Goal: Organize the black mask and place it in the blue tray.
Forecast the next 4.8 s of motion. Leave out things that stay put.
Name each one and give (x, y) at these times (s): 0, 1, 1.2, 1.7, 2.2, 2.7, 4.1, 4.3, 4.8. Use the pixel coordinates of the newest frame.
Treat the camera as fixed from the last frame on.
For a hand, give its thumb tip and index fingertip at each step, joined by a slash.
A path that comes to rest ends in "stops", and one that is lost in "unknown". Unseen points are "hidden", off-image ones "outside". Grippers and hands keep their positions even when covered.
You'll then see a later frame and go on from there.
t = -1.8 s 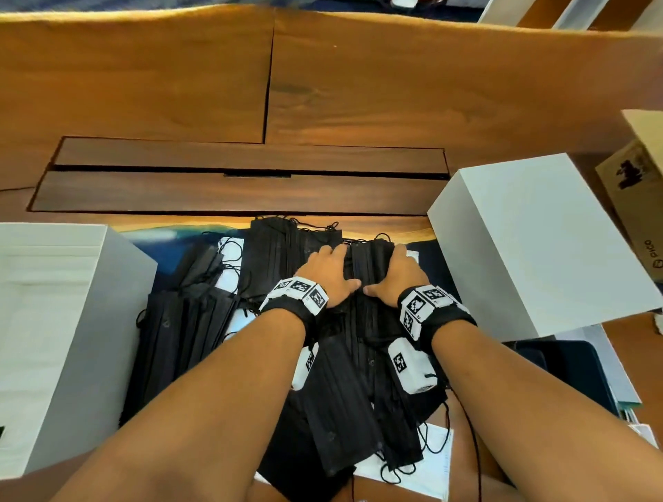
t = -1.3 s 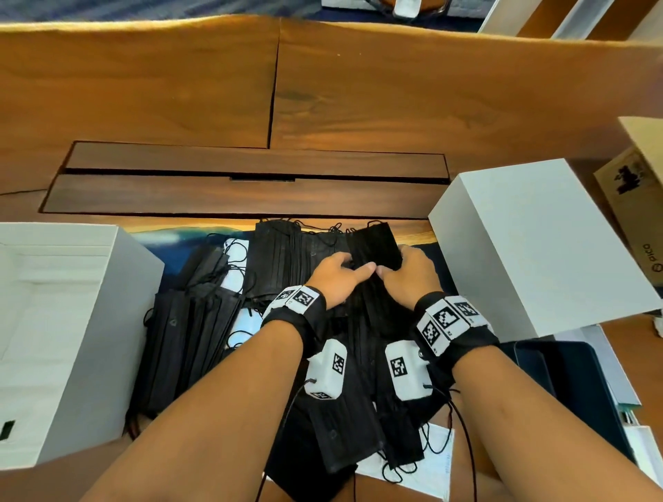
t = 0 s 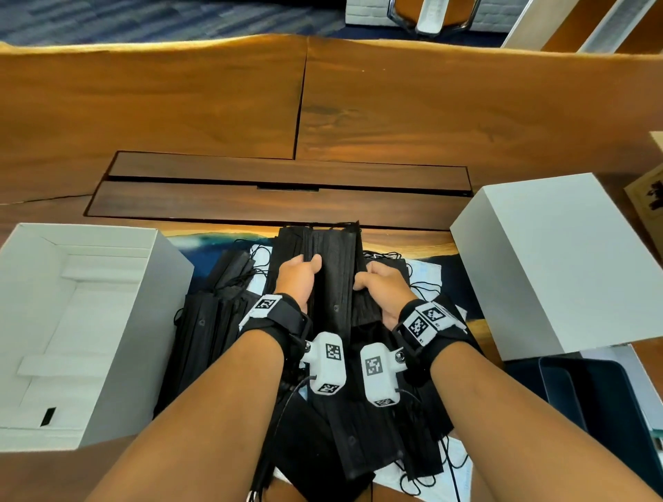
dark blue tray: (590, 402) (616, 458) (608, 459) (587, 455) (531, 461) (373, 427) outside stops
stack of black masks: (335, 277) (322, 313) (330, 323) (353, 332) (348, 351) (259, 319) (270, 330) (283, 334) (296, 360)
left hand: (328, 250)/(309, 253) (320, 302)/(316, 296) (326, 312)/(327, 306) (350, 321)/(349, 312) (349, 348)/(347, 333) (247, 318)/(245, 307) (243, 349)/(260, 334) (253, 353)/(270, 336) (236, 374)/(238, 371)
right hand: (351, 287)/(362, 281) (518, 413)/(556, 404) (516, 415)/(525, 410) (498, 411)/(503, 405) (449, 430)/(448, 430) (322, 467)/(314, 446) (254, 456)/(268, 446) (292, 400)/(301, 370) (306, 389)/(333, 363)

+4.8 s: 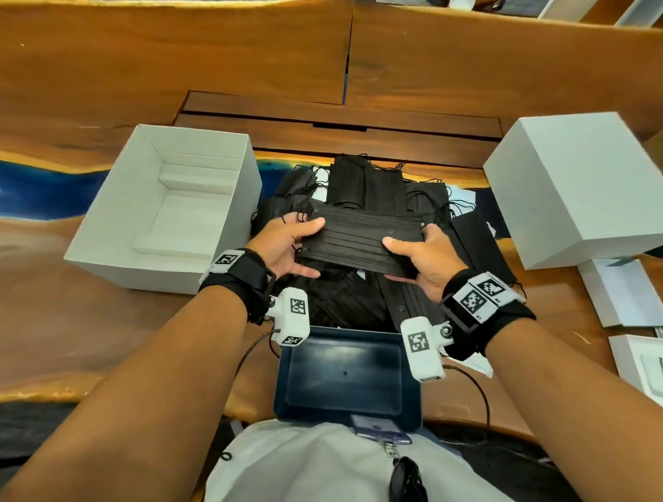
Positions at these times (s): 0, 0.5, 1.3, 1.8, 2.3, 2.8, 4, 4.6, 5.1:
stack of black masks: (360, 241) (357, 262) (347, 368) (349, 379) stops
stack of black masks: (415, 284) (415, 284) (415, 284) (415, 284) (415, 284) (404, 279) (412, 257) (383, 264) (373, 265)
left hand: (328, 225)/(329, 224) (331, 267)/(336, 253) (314, 360)/(327, 356) (327, 364)/(327, 345) (357, 308)/(353, 314) (361, 284)/(366, 268) (362, 223)/(369, 227) (360, 238)/(368, 237) (340, 246)/(359, 235)
right hand: (381, 239)/(398, 230) (387, 234)/(410, 220) (392, 373)/(390, 366) (387, 355)/(387, 343) (393, 307)/(402, 313) (402, 287)/(423, 263) (434, 247)/(442, 244) (400, 252)/(390, 247) (394, 237)/(388, 238)

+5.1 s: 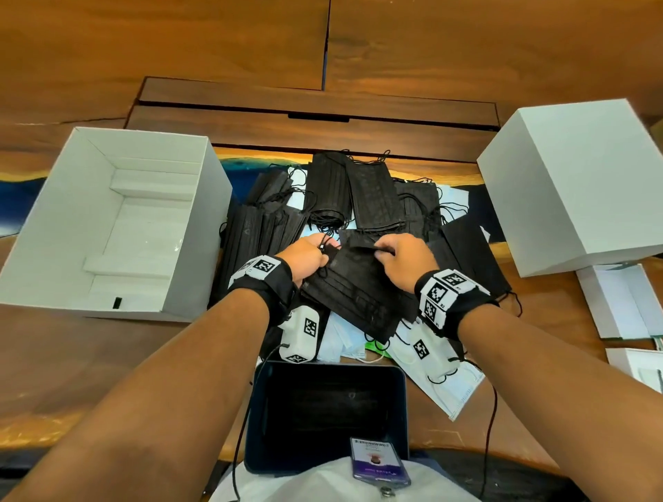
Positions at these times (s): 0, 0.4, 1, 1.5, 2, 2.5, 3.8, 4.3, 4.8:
stack of black masks: (354, 288) (355, 293) (379, 250) (358, 234) (375, 244) (420, 262) (423, 254) (418, 262) (438, 255)
left hand: (319, 263)/(339, 252) (337, 228)/(344, 253) (340, 217)/(335, 230) (350, 214)/(353, 216) (359, 236)/(366, 223) (401, 253)/(400, 244) (406, 239)/(405, 233) (400, 245)/(401, 240) (413, 204)/(431, 225)
right hand: (377, 251)/(372, 252) (357, 271)/(357, 274) (376, 239)/(371, 235) (356, 222)/(358, 219) (456, 224)/(450, 224) (462, 265)/(482, 246) (469, 253)/(472, 246) (471, 251)/(471, 259) (425, 242)/(432, 253)

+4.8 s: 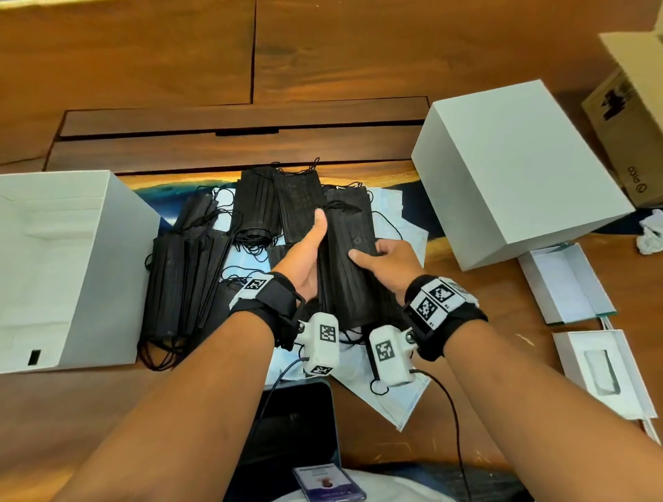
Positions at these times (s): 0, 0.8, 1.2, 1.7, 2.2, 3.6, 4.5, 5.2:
stack of black masks: (349, 267) (337, 261) (307, 269) (278, 374) (278, 421) (284, 446) (287, 435) (287, 435)
left hand: (325, 215)/(353, 233) (307, 230)/(305, 220) (248, 244)/(255, 247) (203, 393)/(210, 373) (214, 431)/(216, 431) (252, 464)/(259, 434) (312, 303)/(307, 301) (289, 277)/(276, 242)
right hand: (347, 251)/(357, 262) (341, 254)/(337, 248) (311, 270)/(311, 255) (300, 373)/(298, 369) (292, 423)/(300, 418) (273, 467)/(270, 450) (368, 286)/(384, 276) (375, 248)/(374, 249)

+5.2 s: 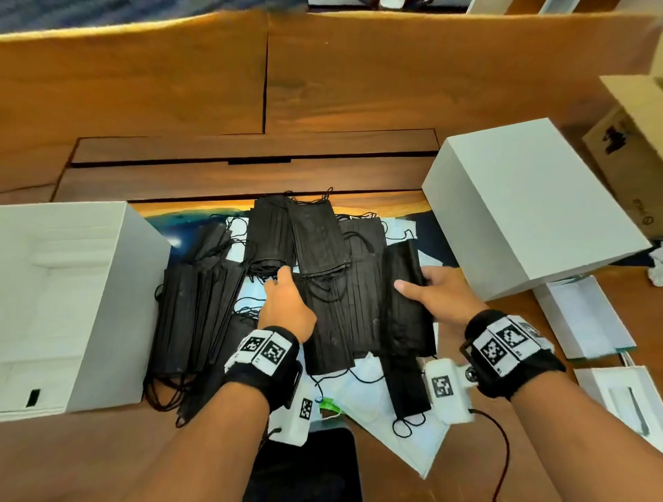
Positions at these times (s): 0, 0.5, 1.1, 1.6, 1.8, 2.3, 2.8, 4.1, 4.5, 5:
stack of black masks: (357, 308) (346, 313) (372, 292) (390, 257) (343, 274) (310, 304) (317, 306) (287, 288) (297, 295) (291, 331)
left hand: (306, 311)/(292, 273) (297, 303)/(295, 289) (299, 282)/(286, 292) (292, 279)/(293, 284) (280, 255)/(300, 251) (249, 241)/(288, 247) (238, 239)/(265, 238) (268, 258)/(280, 257) (289, 262)/(296, 260) (255, 290)/(257, 272)
right hand: (395, 282)/(395, 283) (358, 295)/(386, 285) (395, 274)/(395, 275) (405, 226)/(391, 218) (365, 259)/(352, 252) (327, 317)/(332, 298) (348, 334)/(352, 327) (288, 281)/(299, 273) (280, 297)/(284, 278) (299, 325)/(277, 305)

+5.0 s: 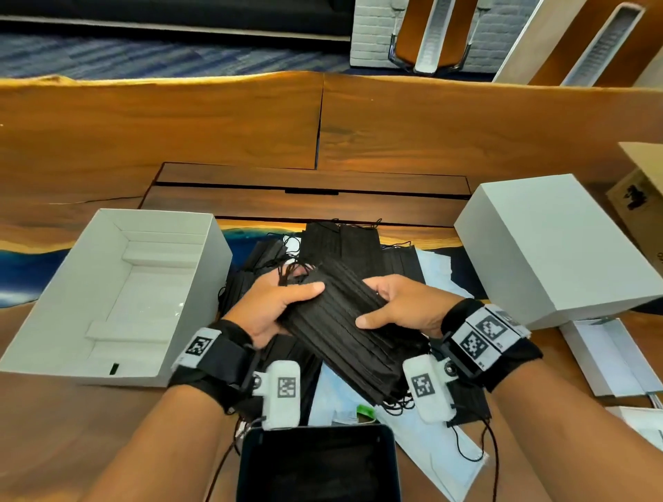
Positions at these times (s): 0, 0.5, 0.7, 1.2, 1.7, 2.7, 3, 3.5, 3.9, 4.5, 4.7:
dark blue tray: (319, 466) (319, 466) (319, 466) (319, 466) (319, 466) (319, 466) (319, 466) (319, 466) (319, 466) (320, 481) (332, 469)
stack of black masks: (347, 329) (335, 430) (330, 467) (327, 475) (327, 489) (316, 474) stops
stack of black masks: (295, 357) (295, 357) (295, 357) (295, 357) (295, 357) (294, 369) (296, 367) (288, 346) (281, 314) (279, 319) (276, 313)
left hand: (323, 290)/(324, 277) (294, 409)/(294, 402) (289, 449)/(295, 446) (297, 445)/(305, 429) (295, 452)/(300, 444) (291, 355)/(283, 353) (291, 352)/(288, 341) (284, 323)/(271, 314) (287, 304)/(292, 290) (289, 311)/(289, 294) (288, 306)/(287, 291)
right hand: (357, 322)/(339, 304) (363, 408)/(357, 398) (355, 444)/(347, 437) (359, 441)/(355, 449) (344, 452)/(351, 444) (308, 344)/(328, 324) (296, 351)/(318, 335) (303, 322)/(306, 298) (296, 279)/(308, 249) (320, 433)/(311, 418) (335, 410)/(324, 407)

